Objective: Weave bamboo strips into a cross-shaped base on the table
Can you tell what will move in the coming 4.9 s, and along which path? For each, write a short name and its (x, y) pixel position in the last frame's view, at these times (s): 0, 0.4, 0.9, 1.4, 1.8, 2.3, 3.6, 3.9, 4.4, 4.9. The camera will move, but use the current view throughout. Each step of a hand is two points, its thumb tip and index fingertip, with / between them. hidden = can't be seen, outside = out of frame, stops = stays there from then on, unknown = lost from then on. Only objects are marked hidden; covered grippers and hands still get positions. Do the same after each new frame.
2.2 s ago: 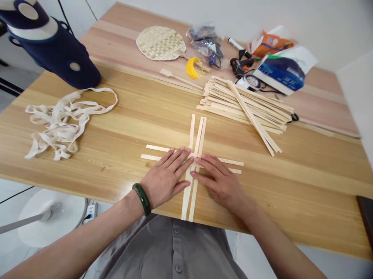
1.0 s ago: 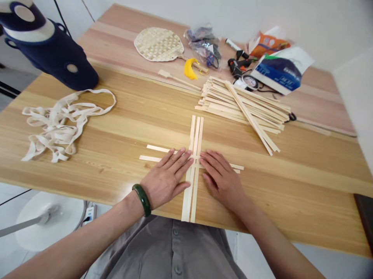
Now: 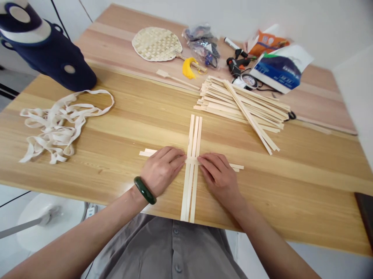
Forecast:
left hand: (184, 162)/(188, 158) (184, 163)/(188, 158) (142, 158)/(141, 136) (144, 157)/(148, 138) (141, 154)/(146, 136) (188, 119)/(191, 118) (179, 179)/(187, 170) (183, 167)/(191, 158) (181, 162)/(191, 159) (181, 161)/(190, 158)
right hand: (203, 167)/(195, 159) (202, 166)/(196, 159) (262, 166)/(254, 154) (260, 160)/(250, 154) (265, 162)/(253, 153) (208, 187)/(210, 166) (217, 180)/(210, 171) (214, 170)/(210, 161) (211, 166)/(206, 160) (211, 166)/(206, 159)

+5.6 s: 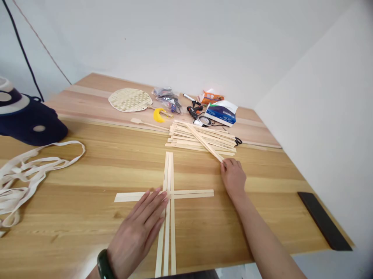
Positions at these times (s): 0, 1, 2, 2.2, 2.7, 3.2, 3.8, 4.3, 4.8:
bamboo strip: (207, 144) (206, 145) (168, 190) (160, 212) (163, 204) stops
left hand: (162, 218)/(173, 198) (150, 215)/(162, 200) (140, 218)/(150, 201) (145, 231)/(157, 215) (156, 210)/(164, 199) (157, 208)/(163, 199) (157, 206)/(165, 197) (156, 206)/(165, 198) (156, 211)/(165, 196)
right hand: (223, 162)/(221, 163) (222, 162)/(220, 163) (204, 210)/(201, 205) (200, 215)/(194, 211) (197, 203)/(191, 201) (193, 203)/(187, 200) (189, 203)/(181, 196) stops

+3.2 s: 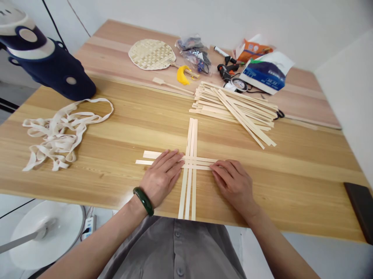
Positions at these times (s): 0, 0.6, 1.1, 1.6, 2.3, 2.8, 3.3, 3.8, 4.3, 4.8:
left hand: (180, 169)/(187, 162) (180, 168)/(189, 161) (179, 167)/(189, 162) (179, 171)/(189, 160) (180, 176)/(190, 160) (179, 175)/(189, 159) (205, 197)/(198, 159) (204, 200)/(199, 159) stops
right hand: (216, 171)/(209, 167) (212, 170)/(204, 163) (211, 170)/(203, 164) (211, 169)/(204, 164) (198, 181)/(197, 159) (186, 187)/(193, 160) (189, 185)/(192, 160) (265, 167)/(253, 154) (257, 161)/(243, 151) (261, 174)/(252, 164)

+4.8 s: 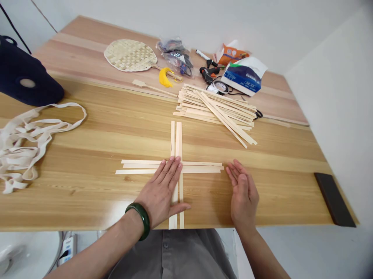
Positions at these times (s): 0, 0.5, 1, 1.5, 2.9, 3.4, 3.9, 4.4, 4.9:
bamboo strip: hidden hidden hidden hidden hidden (219, 112) (202, 157) (209, 159) (202, 168)
left hand: (192, 206)/(186, 163) (192, 206)/(185, 163) (192, 205)/(183, 165) (192, 204)/(183, 164) (187, 195)/(183, 166) (187, 194)/(185, 166) (186, 193)/(184, 164) (180, 187)/(184, 169) (169, 164)/(164, 169)
right hand: (244, 174)/(236, 164) (238, 176)/(230, 165) (197, 183)/(197, 162) (191, 168)/(185, 154) (181, 157)/(170, 148) (233, 131)/(230, 132) (224, 162)/(219, 159) (232, 166)/(227, 163) (227, 170)/(221, 162)

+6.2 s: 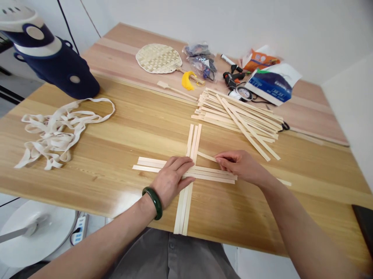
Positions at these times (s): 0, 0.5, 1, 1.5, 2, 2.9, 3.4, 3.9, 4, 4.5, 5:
bamboo strip: (239, 167) (239, 161) (256, 166) (260, 164) (238, 161) (261, 152) (250, 158) (225, 157) (214, 155) stops
right hand: (216, 159)/(214, 165) (215, 156)/(211, 160) (211, 155)/(208, 160) (210, 153)/(207, 159) (208, 154)/(204, 157) (208, 149)/(209, 156) (207, 150)/(204, 154) (201, 145)/(199, 147) (197, 137)/(192, 137) (188, 125)/(184, 128) (194, 122)/(188, 125)

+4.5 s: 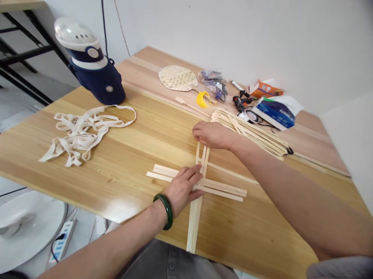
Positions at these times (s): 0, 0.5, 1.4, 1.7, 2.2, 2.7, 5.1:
bamboo strip: (225, 171) (225, 171) (239, 173) (218, 174) (215, 175) (207, 174) (206, 176)
left hand: (202, 192)/(204, 180) (202, 190)/(204, 179) (201, 190)/(204, 179) (201, 189)/(204, 181) (202, 189)/(204, 178) (202, 190)/(205, 171) (202, 190)/(203, 173)
right hand: (202, 140)/(197, 141) (208, 137)/(201, 139) (228, 169)/(225, 171) (212, 170)/(209, 173) (228, 176)/(226, 178) (219, 176)/(217, 179) unknown

